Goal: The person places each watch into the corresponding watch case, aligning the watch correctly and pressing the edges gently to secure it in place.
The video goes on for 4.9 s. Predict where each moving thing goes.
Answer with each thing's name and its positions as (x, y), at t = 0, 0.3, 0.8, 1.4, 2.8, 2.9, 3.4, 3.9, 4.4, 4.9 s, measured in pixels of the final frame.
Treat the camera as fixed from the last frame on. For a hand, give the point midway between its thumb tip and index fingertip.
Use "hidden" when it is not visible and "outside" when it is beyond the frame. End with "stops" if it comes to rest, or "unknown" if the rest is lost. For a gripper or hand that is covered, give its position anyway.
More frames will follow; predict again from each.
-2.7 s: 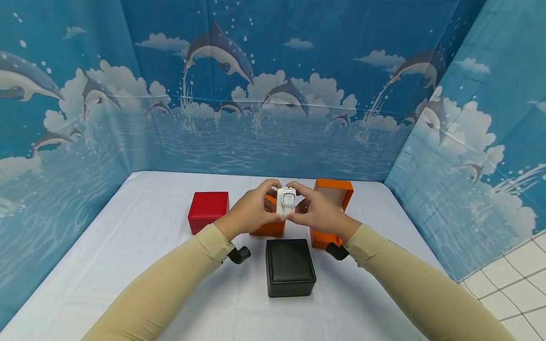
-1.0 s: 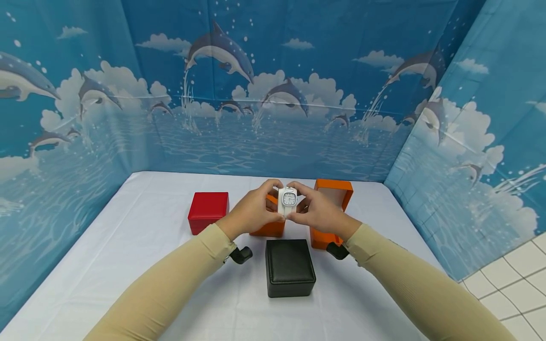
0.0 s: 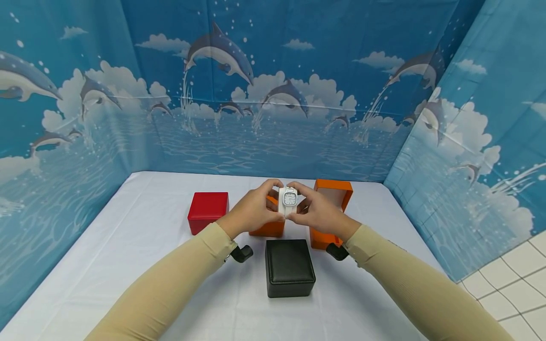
white watch on a white cushion: (288, 202) (289, 202) (292, 201) (308, 202) (335, 219) (335, 219) (336, 223) (336, 227) (335, 231) (334, 231)
left hand: (293, 202) (293, 202) (298, 202) (311, 201) (338, 223) (338, 225) (336, 229) (336, 233) (334, 236) (332, 236)
right hand: (294, 203) (294, 203) (304, 201) (319, 200) (345, 219) (346, 220) (343, 223) (343, 229) (342, 235) (342, 234)

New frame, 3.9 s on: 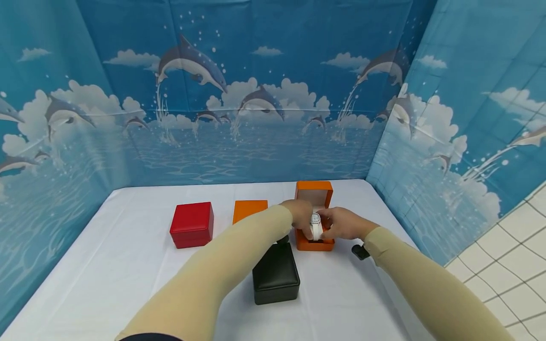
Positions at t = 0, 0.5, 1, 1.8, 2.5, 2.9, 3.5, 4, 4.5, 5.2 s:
left hand: (318, 232) (316, 235) (314, 235) (312, 235) (311, 199) (310, 178) (312, 189) (312, 198) (314, 199) (315, 210)
right hand: (325, 227) (325, 234) (325, 232) (325, 233) (341, 211) (338, 180) (334, 190) (335, 197) (336, 198) (336, 206)

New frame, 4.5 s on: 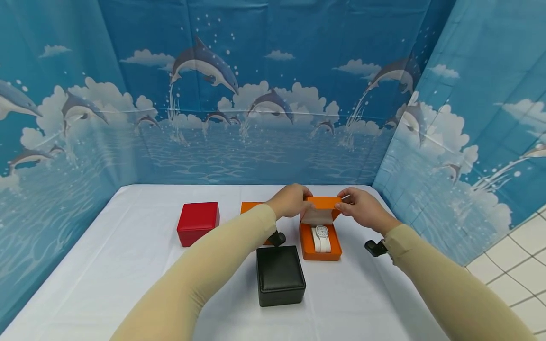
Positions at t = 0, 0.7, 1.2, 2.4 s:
left hand: (322, 202) (323, 213) (326, 219) (324, 236)
right hand: (344, 203) (343, 211) (344, 219) (345, 240)

